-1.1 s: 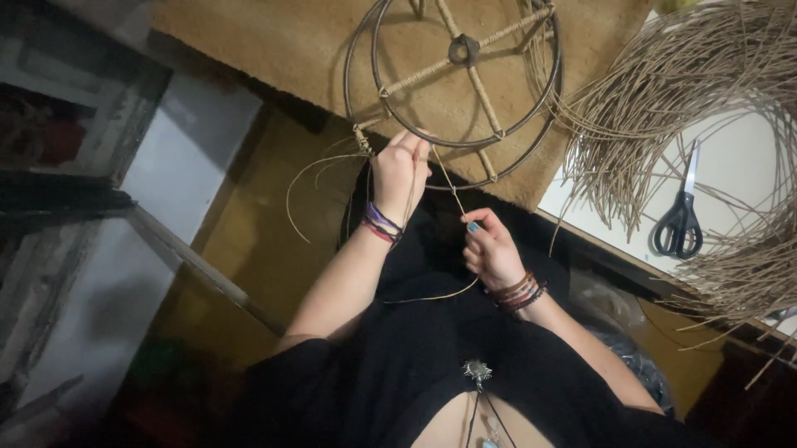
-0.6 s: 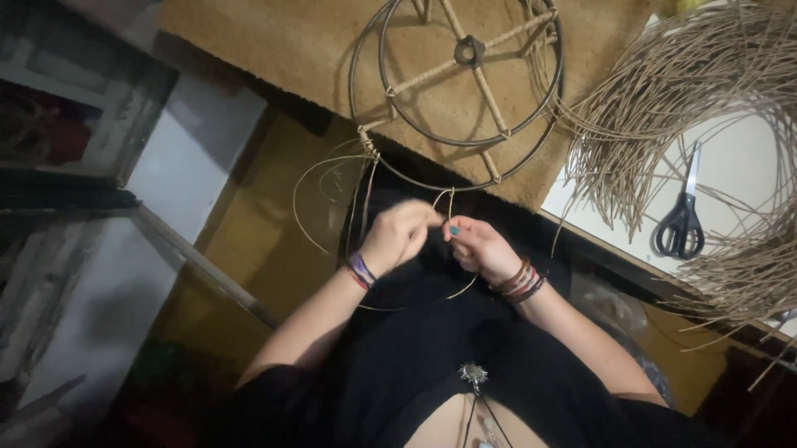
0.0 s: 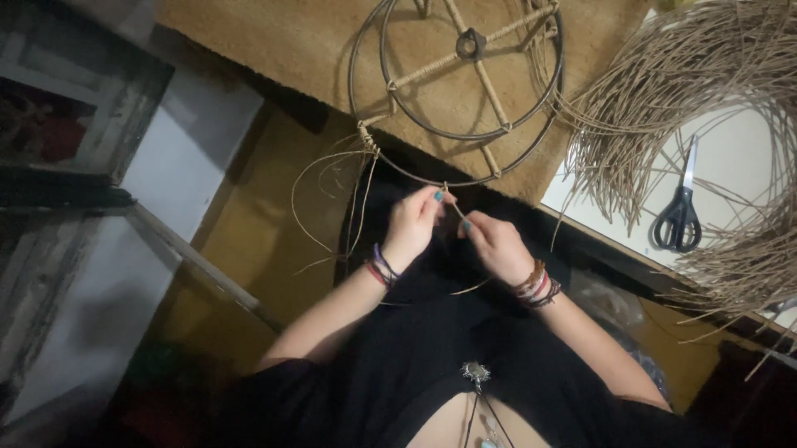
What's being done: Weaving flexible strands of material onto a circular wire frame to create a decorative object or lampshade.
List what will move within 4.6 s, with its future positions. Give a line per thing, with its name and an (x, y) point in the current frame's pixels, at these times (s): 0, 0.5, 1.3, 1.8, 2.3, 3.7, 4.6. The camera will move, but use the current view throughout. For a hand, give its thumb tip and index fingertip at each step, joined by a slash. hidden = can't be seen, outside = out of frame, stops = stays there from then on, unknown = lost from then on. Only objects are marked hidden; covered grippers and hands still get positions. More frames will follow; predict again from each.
thin tan weaving strand: (453, 205) (452, 197) (440, 206) (432, 208) (366, 185) (378, 176) hidden
left hand: (439, 197)/(451, 196) (436, 174)/(454, 182) (438, 197)/(452, 205) (442, 191)/(450, 183) (371, 154)/(377, 154) (520, 216)/(534, 214) (361, 138)/(378, 155)
right hand: (465, 226)/(460, 232) (458, 208)/(463, 232) (454, 238)/(463, 239) (464, 189)/(468, 185) (466, 187)/(467, 183) (640, 121)/(634, 122) (685, 247)/(671, 249)

